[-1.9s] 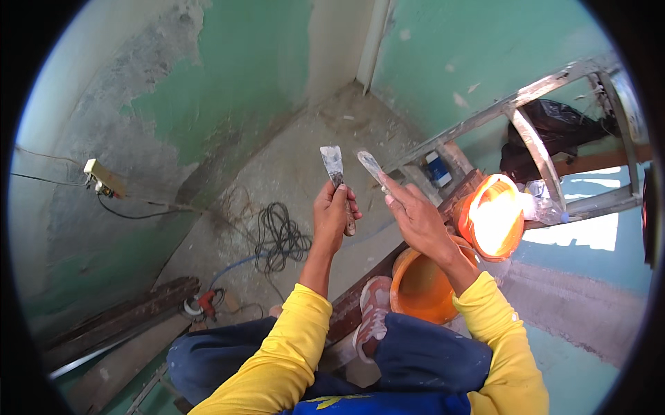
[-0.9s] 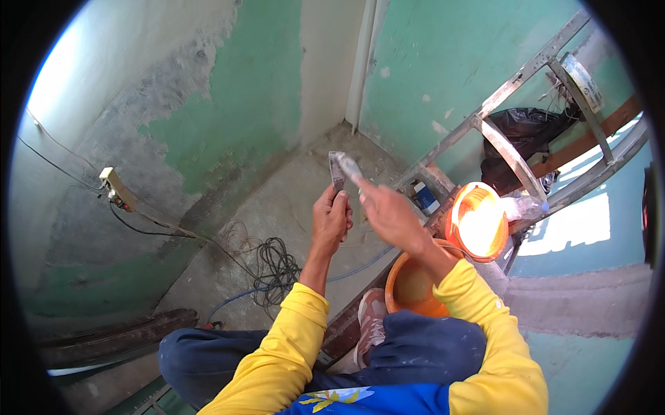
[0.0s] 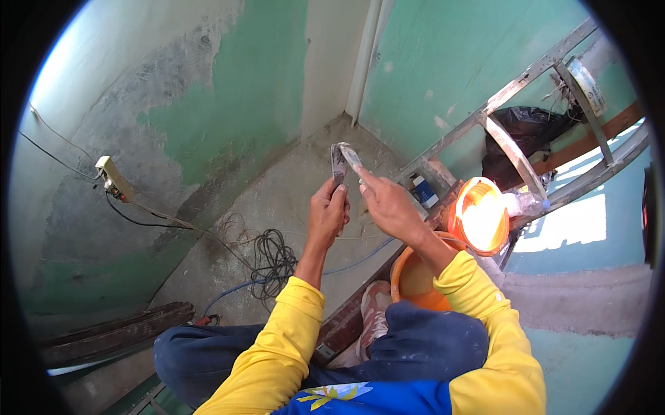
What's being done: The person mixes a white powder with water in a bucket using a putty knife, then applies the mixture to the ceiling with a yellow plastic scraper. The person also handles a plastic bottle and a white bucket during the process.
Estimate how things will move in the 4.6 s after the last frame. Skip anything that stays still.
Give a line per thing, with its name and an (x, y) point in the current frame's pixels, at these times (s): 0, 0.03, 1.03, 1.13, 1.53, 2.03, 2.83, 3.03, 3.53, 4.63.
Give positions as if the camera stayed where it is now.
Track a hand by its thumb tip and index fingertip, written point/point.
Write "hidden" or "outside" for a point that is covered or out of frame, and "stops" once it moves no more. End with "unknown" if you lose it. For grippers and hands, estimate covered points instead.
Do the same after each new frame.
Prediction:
wide putty knife with dark wooden handle: (339, 178) (339, 181) (352, 183) (343, 176) (345, 183) (351, 180) (348, 172) (350, 176) (349, 176) (360, 183)
narrow putty knife with pale crusted handle: (359, 170) (359, 177) (366, 176) (355, 195) (373, 171) (369, 171) (361, 192) (394, 159) (390, 171) (393, 162)
left hand: (340, 190)/(347, 186) (340, 189)/(346, 185) (353, 193)/(351, 182) (349, 191)/(347, 179) (345, 190)/(345, 179) (350, 191)/(347, 178) (351, 188)/(350, 176) (351, 191)/(346, 175) (356, 190)/(344, 176) (363, 194)/(356, 181)
right hand: (360, 199)/(354, 176) (359, 204)/(354, 181) (369, 201)/(363, 178) (363, 211)/(357, 188) (369, 201)/(367, 178) (371, 194)/(368, 170) (373, 204)/(370, 179) (389, 187)/(387, 160) (386, 197)/(384, 170) (389, 185)/(389, 161)

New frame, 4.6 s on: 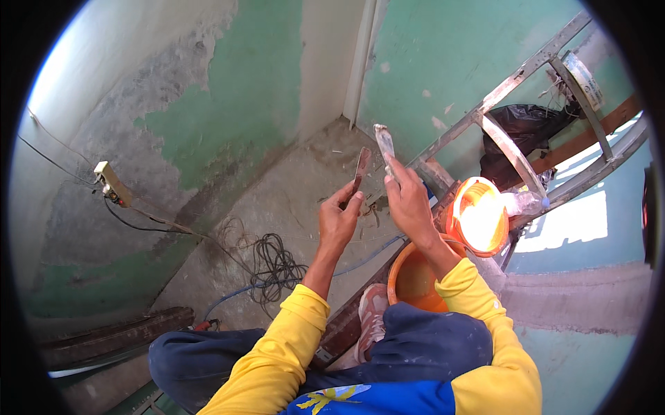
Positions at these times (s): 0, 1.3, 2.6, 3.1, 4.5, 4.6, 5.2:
wide putty knife with dark wooden handle: (356, 182) (338, 176) (337, 166) (316, 165) (311, 156) (318, 154) (360, 164)
narrow putty knife with pale crusted handle: (390, 160) (381, 195) (382, 188) (435, 151) (528, 167) stops
small white plastic bucket: (582, 81) (582, 81) (582, 81) (582, 81) (582, 81) (582, 81) (590, 96)
left hand: (360, 193)/(353, 180) (337, 188)/(334, 174) (326, 184)/(332, 170) (308, 184)/(311, 169) (312, 173)/(308, 160) (315, 167)/(310, 156) (372, 169)/(371, 182)
right hand: (386, 183)/(386, 159) (390, 199)/(383, 208) (396, 201)/(390, 180) (430, 159)/(433, 141) (536, 155)/(548, 158) (563, 138)/(576, 143) (590, 123)/(603, 108)

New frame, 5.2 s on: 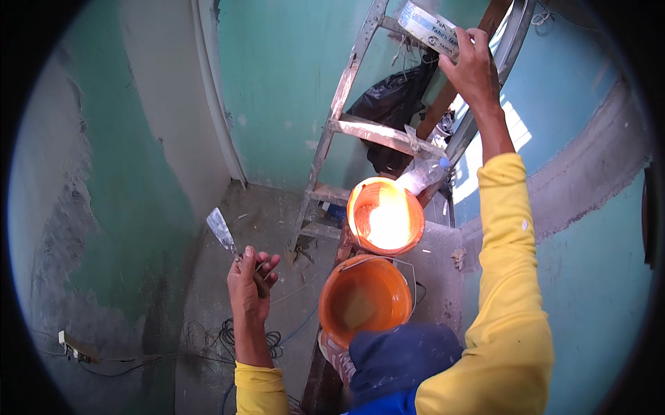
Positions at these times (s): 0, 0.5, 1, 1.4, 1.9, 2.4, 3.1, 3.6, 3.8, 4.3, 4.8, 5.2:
wide putty knife with dark wooden handle: (233, 249) (234, 255) (209, 260) (203, 264) (212, 271) (209, 300) (252, 313) (252, 308) (255, 306) (252, 303) (252, 307) (258, 310)
small white plastic bucket: (431, 31) (289, 235) (252, 230) (241, 234) (243, 229) (237, 260) (289, 289) (294, 291) stops
clear plastic water bottle: (422, 175) (422, 175) (424, 173) (445, 185) (483, 205) (281, 347) (288, 357) stops
blue bottle cap: (444, 163) (444, 163) (445, 160) (479, 168) (551, 150) (268, 330) (257, 340) (250, 335) (253, 332) (251, 333) (257, 323) hidden
left hand: (244, 249)/(252, 258) (247, 251)/(252, 253) (225, 256)/(226, 252) (217, 260)/(220, 256) (221, 260)/(227, 256) (225, 291)/(230, 287) (264, 311)/(269, 312) (265, 311)/(270, 312) (266, 310)/(269, 310) (267, 309)/(270, 308) (270, 315)/(273, 312) (288, 323)/(282, 315)
right hand: (444, 59)/(452, 34) (329, 264)/(314, 247) (434, 156)/(441, 157) (470, 162)/(471, 164) (551, 153)/(538, 138) (272, 357)/(256, 331) (251, 359)/(253, 337) (246, 350)/(247, 332) (246, 345)/(249, 325) (247, 343)/(237, 330) (256, 322)/(249, 323) (283, 369)/(268, 328)

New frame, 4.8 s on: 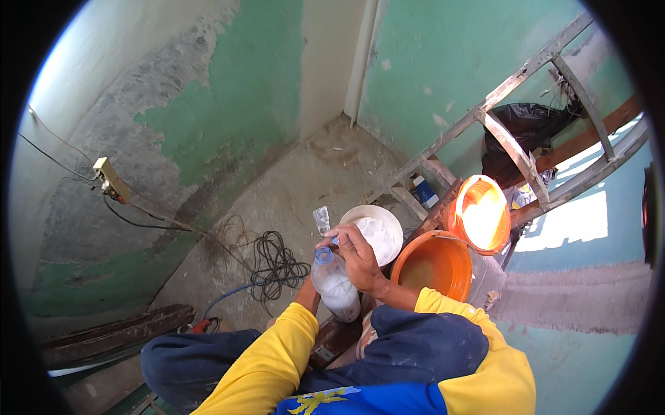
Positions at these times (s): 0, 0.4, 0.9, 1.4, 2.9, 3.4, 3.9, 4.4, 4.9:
wide putty knife with dark wooden handle: (324, 227) (326, 233) (325, 237) (267, 215) (276, 212) (279, 213) stops
small white plastic bucket: (371, 236) (370, 235) (367, 235) (309, 192) (321, 202) (325, 203) stops
clear plastic water bottle: (336, 285) (335, 286) (333, 282) (345, 261) (347, 287) stops
left hand: (337, 243)/(340, 243) (347, 260)/(346, 250) (343, 244)/(340, 248) (295, 217)/(289, 218) (300, 221)/(293, 213) (303, 221)/(297, 213) stops
right hand: (339, 240)/(328, 237) (332, 298)/(337, 253) (321, 308)/(333, 256) (332, 278)/(343, 229) (337, 269)/(339, 257) (339, 269)/(340, 259) (339, 270)/(341, 260) stops

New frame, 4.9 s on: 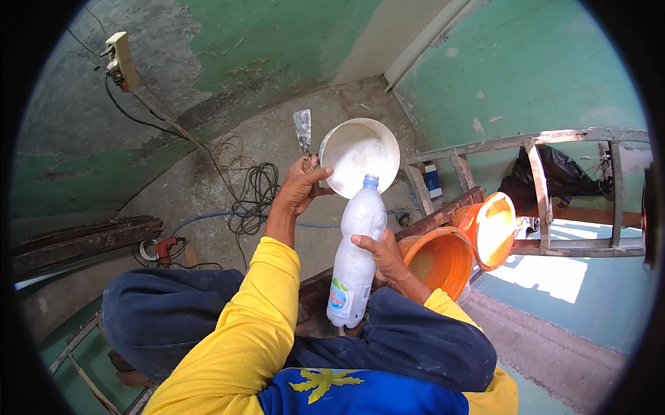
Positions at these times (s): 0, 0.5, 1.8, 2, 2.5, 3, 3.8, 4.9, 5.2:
wide putty knife with dark wooden handle: (306, 150) (311, 152) (348, 173) (350, 172) (351, 171) (349, 171) (342, 166) (291, 142) (297, 144)
small white plastic bucket: (359, 159) (364, 161) (398, 185) (399, 184) (401, 183) (399, 182) (391, 181) (339, 136) (347, 143)
clear plastic water bottle: (357, 253) (353, 249) (351, 262) (348, 263) (355, 260) (353, 262) (352, 259) (528, 170) (525, 184)
blue bottle cap: hidden hidden (374, 261) (362, 254) (366, 247) (365, 250) (348, 248) (571, 176) (558, 184)
left hand: (332, 169)/(324, 156) (338, 173)/(329, 163) (373, 193)/(357, 186) (373, 193)/(359, 186) (378, 192)/(366, 186) (374, 192)/(362, 182) (364, 188)/(361, 181) (315, 154)/(310, 142) (323, 160)/(317, 150)
right hand: (353, 239)/(355, 220) (340, 265)/(357, 219) (345, 290)/(360, 242) (342, 266)/(346, 242) (353, 262)/(346, 235) (348, 268)/(353, 237) (332, 268)/(337, 237) (558, 167)/(562, 165) (549, 179)/(553, 179)

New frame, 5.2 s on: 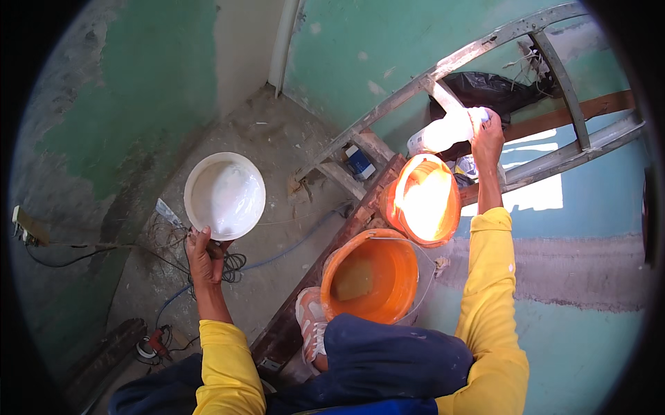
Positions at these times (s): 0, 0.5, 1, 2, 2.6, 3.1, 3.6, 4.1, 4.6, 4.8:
wide putty knife with dark wooden handle: (180, 225) (180, 215) (181, 205) (210, 195) (256, 189) (258, 189) (453, 198) (442, 203) (433, 208) (438, 208)
small white plastic bucket: (224, 196) (224, 189) (227, 182) (267, 186) (321, 187) (338, 196) (327, 192) (330, 187) (356, 179) (366, 174)
clear plastic water bottle: (447, 132) (487, 133) (535, 220) (477, 181) (483, 185) stops
blue bottle cap: (485, 115) (541, 139) (574, 208) (502, 182) (511, 188) stops
left hand: (207, 228)/(204, 217) (204, 219)/(200, 205) (205, 212)/(200, 196) (237, 213)/(233, 196) (291, 208)/(278, 204) (292, 208)/(289, 194) (298, 213)/(278, 205) (301, 209)/(281, 195) (332, 200)/(309, 177) (345, 194)/(321, 172)
right hand: (473, 113)/(479, 110) (532, 126)/(533, 129) (569, 195)/(569, 199) (498, 170)/(502, 174) (337, 199)/(344, 188) (265, 200)/(270, 196) (449, 208)/(446, 202) (422, 210)/(423, 204) (432, 212)/(430, 207) (440, 214)/(440, 211)

